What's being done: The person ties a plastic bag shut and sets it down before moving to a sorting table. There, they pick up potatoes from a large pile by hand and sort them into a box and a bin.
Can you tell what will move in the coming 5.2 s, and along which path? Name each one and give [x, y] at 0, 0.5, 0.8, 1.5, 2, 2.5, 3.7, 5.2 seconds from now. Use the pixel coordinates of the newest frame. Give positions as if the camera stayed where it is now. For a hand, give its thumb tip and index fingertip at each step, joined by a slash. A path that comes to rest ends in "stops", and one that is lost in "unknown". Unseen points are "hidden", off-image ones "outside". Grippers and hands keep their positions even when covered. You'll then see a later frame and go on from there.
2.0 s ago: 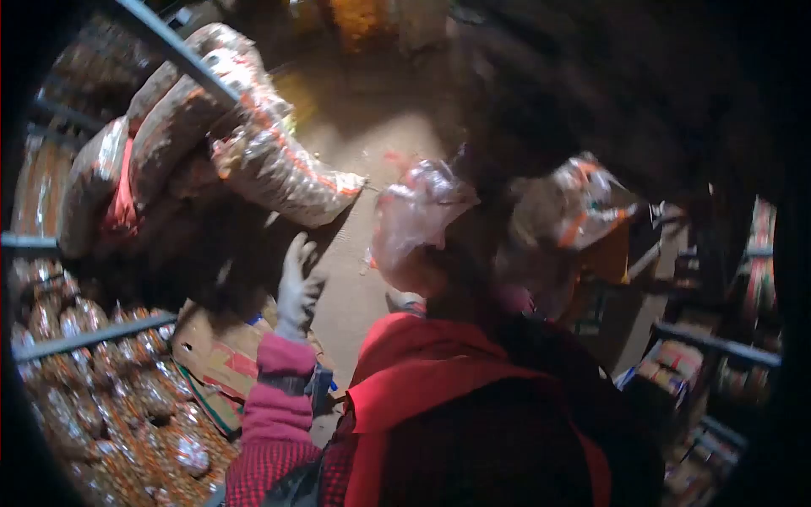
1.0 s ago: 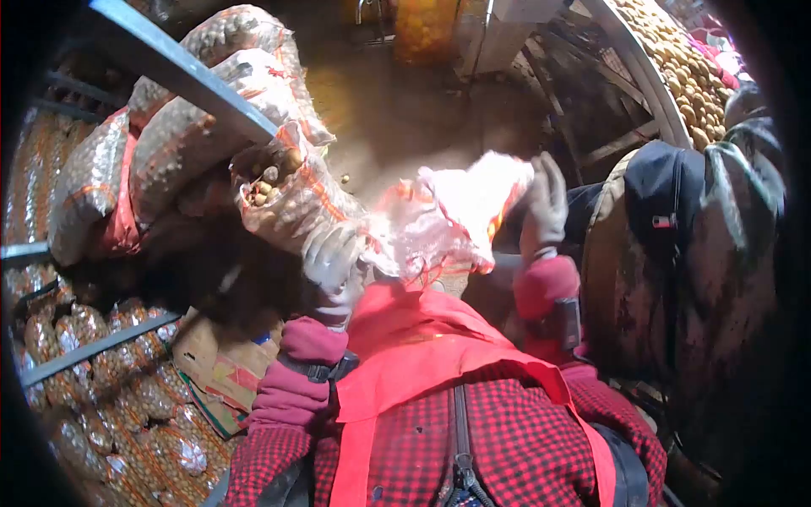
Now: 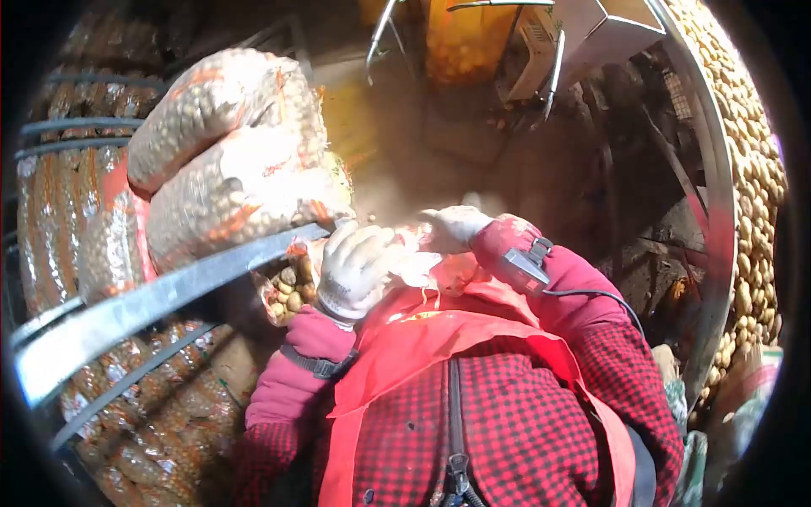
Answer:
empty clear plastic bag with orange stripes: [412, 253] [486, 148] [466, 136] [432, 145] [422, 84] [437, 161] [417, 55] [408, 24]
left hand: [386, 275]/[392, 249] [398, 154]/[381, 110] [422, 135]/[433, 116] [388, 146]/[396, 135] [374, 79]/[386, 61] [401, 199]/[405, 186] [366, 13]/[351, 6] [408, 4]/[402, 5]
right hand: [429, 243]/[420, 216] [519, 158]/[516, 147] [488, 144]/[489, 131] [490, 152]/[501, 130] [457, 78]/[450, 73] [477, 173]/[469, 166] [426, 20]/[432, 34] outside/[408, 1]

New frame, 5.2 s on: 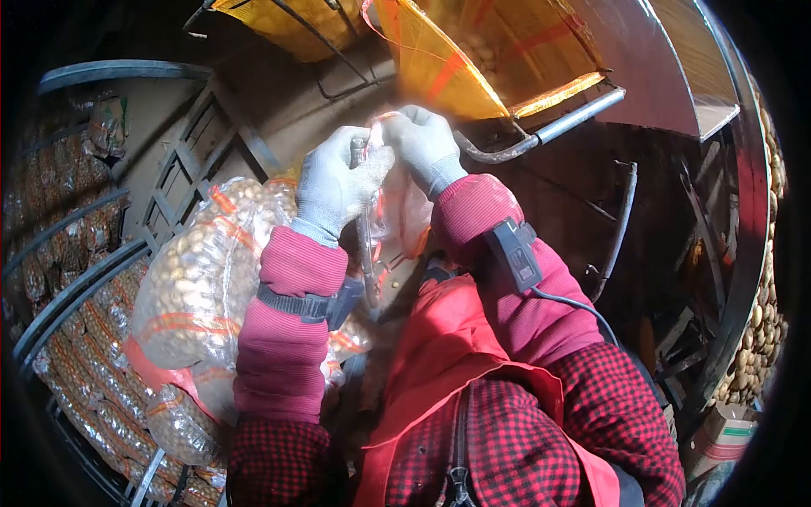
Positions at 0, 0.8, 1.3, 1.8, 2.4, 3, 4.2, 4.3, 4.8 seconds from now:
empty clear plastic bag with orange stripes: [399, 196] [404, 191] [429, 179] [410, 165] [423, 192] [420, 222] [421, 212] [418, 213] [408, 223]
left hand: [387, 156]/[374, 145] [378, 128]/[388, 139] [379, 152]/[357, 129] [391, 220]/[378, 193] [401, 254]/[417, 242] [289, 257]/[315, 245] [356, 255]/[349, 237] [357, 256]/[354, 241] [383, 247]/[377, 252]
right hand: [382, 123]/[379, 127] [403, 170]/[406, 161] [463, 272]/[472, 237] [419, 250]/[428, 218] [425, 261]/[428, 234] [427, 292]/[424, 278] [414, 277]/[408, 245] [407, 277]/[403, 250] [393, 277]/[391, 251]

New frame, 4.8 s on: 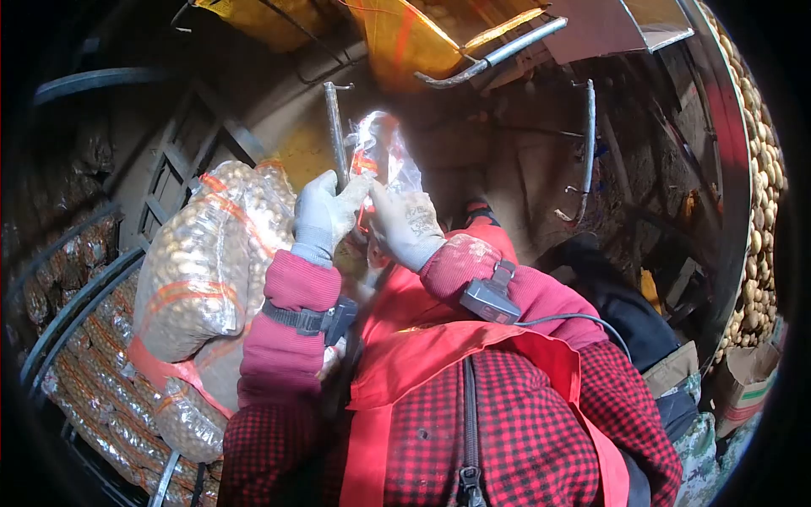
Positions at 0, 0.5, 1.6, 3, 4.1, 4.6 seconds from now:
empty clear plastic bag with orange stripes: [384, 158] [391, 167] [405, 182] [386, 142] [414, 135] [414, 143]
left hand: [362, 182]/[357, 189] [365, 180]/[358, 186] [363, 179]/[360, 181] [365, 193]/[367, 185] [374, 178]/[378, 179] [509, 147]/[491, 126]
right hand: [375, 211]/[371, 189] [380, 212]/[381, 196] [414, 133]/[409, 110] [370, 75]/[367, 71] [466, 130]/[458, 119] [523, 140]/[502, 130]

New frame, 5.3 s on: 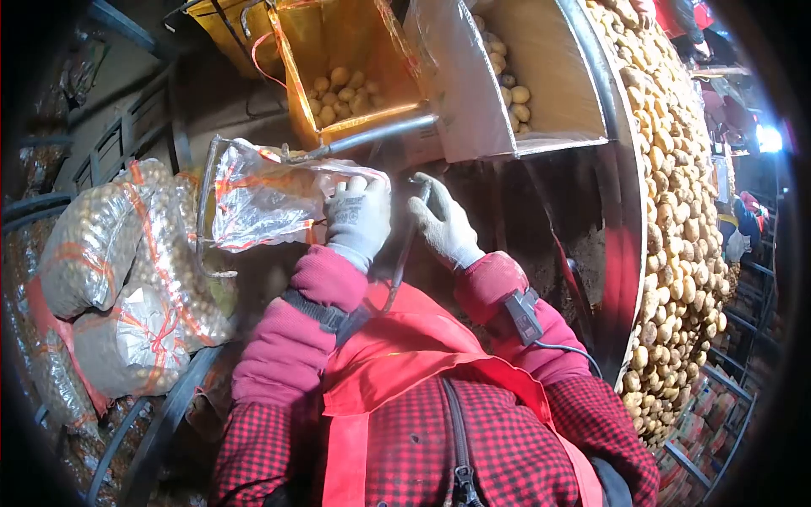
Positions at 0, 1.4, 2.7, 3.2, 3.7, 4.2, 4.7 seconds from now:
empty clear plastic bag with orange stripes: [272, 196] [279, 197] [281, 194] [295, 205] [299, 195] [297, 210] [295, 212]
left hand: [385, 196]/[380, 186] [396, 196]/[393, 171] [393, 185]/[395, 171] [331, 260]/[322, 239] [347, 245]/[346, 246] [339, 271]/[334, 268] [346, 292]/[336, 281]
right hand: [414, 203]/[420, 178] [405, 205]/[416, 178] [404, 195]/[408, 176] [412, 188]/[416, 170] [408, 209]/[421, 193] [385, 295]/[384, 282] [374, 293]/[372, 301]

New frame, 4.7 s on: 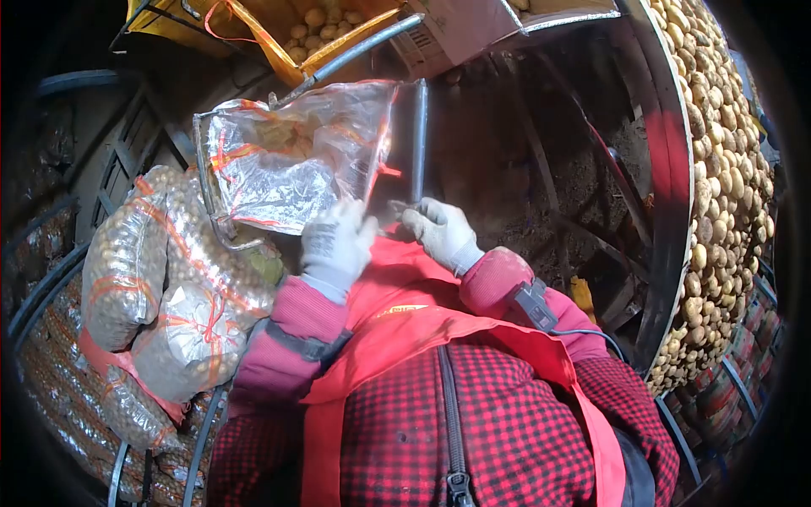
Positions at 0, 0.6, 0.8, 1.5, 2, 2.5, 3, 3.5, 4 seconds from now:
empty clear plastic bag with orange stripes: [298, 155] [295, 157] [294, 153] [316, 146] [331, 137] [330, 135] [323, 131] stops
metal bag-holder stand: [205, 175] [214, 173] [213, 171] [214, 161] [223, 152] [226, 149] [229, 173] stops
left hand: [375, 221]/[361, 213] [375, 237]/[366, 234] [363, 234]/[360, 217] [229, 187]/[197, 175] [235, 183]/[239, 181] [233, 189]/[238, 185] [218, 263]/[198, 251] [291, 371]/[285, 361] [270, 413]/[254, 421]
right hand: [405, 215]/[405, 225] [382, 218]/[382, 221] [384, 217]/[383, 219] [412, 213]/[408, 217] [408, 216]/[404, 217] [420, 201]/[414, 203] [403, 186]/[412, 155] [251, 291]/[245, 277] [280, 325]/[277, 317]

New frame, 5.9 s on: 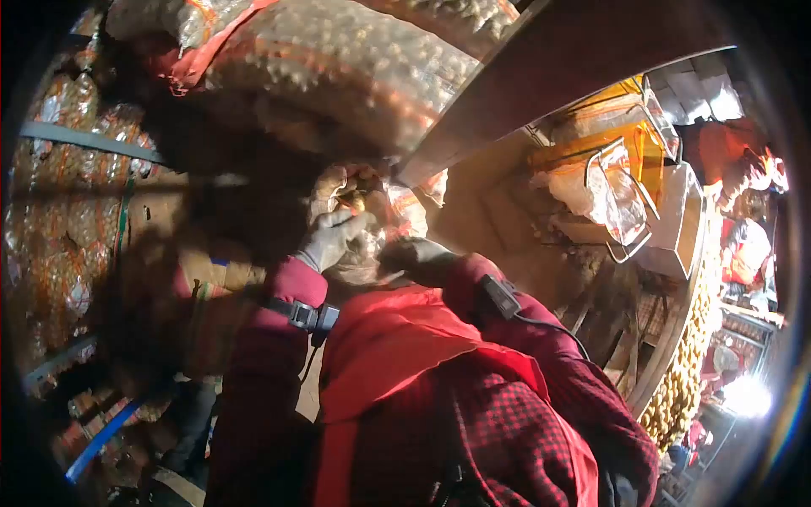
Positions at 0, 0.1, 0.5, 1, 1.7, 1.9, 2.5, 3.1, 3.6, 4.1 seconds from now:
small clear bag of potatoes with red drawstring: [367, 226] [369, 227] [370, 236] [370, 224] [390, 278] [377, 263] [359, 240] [382, 245] [380, 230] [372, 227]
left hand: [355, 223]/[361, 216] [333, 208]/[339, 202] [351, 152]/[363, 142] [310, 206]/[307, 183] [421, 358]/[423, 362] [383, 335]/[386, 338] [321, 277]/[329, 280] [374, 263]/[387, 264] [379, 242]/[391, 245] [358, 196]/[368, 197]
right hand: [392, 271]/[384, 264] [415, 272]/[408, 273] [381, 217]/[376, 210] [339, 178]/[338, 177] [444, 328]/[444, 335] [402, 293]/[400, 306] [330, 254]/[325, 250] [410, 268]/[403, 254] [364, 234]/[373, 202] [386, 228]/[382, 231]

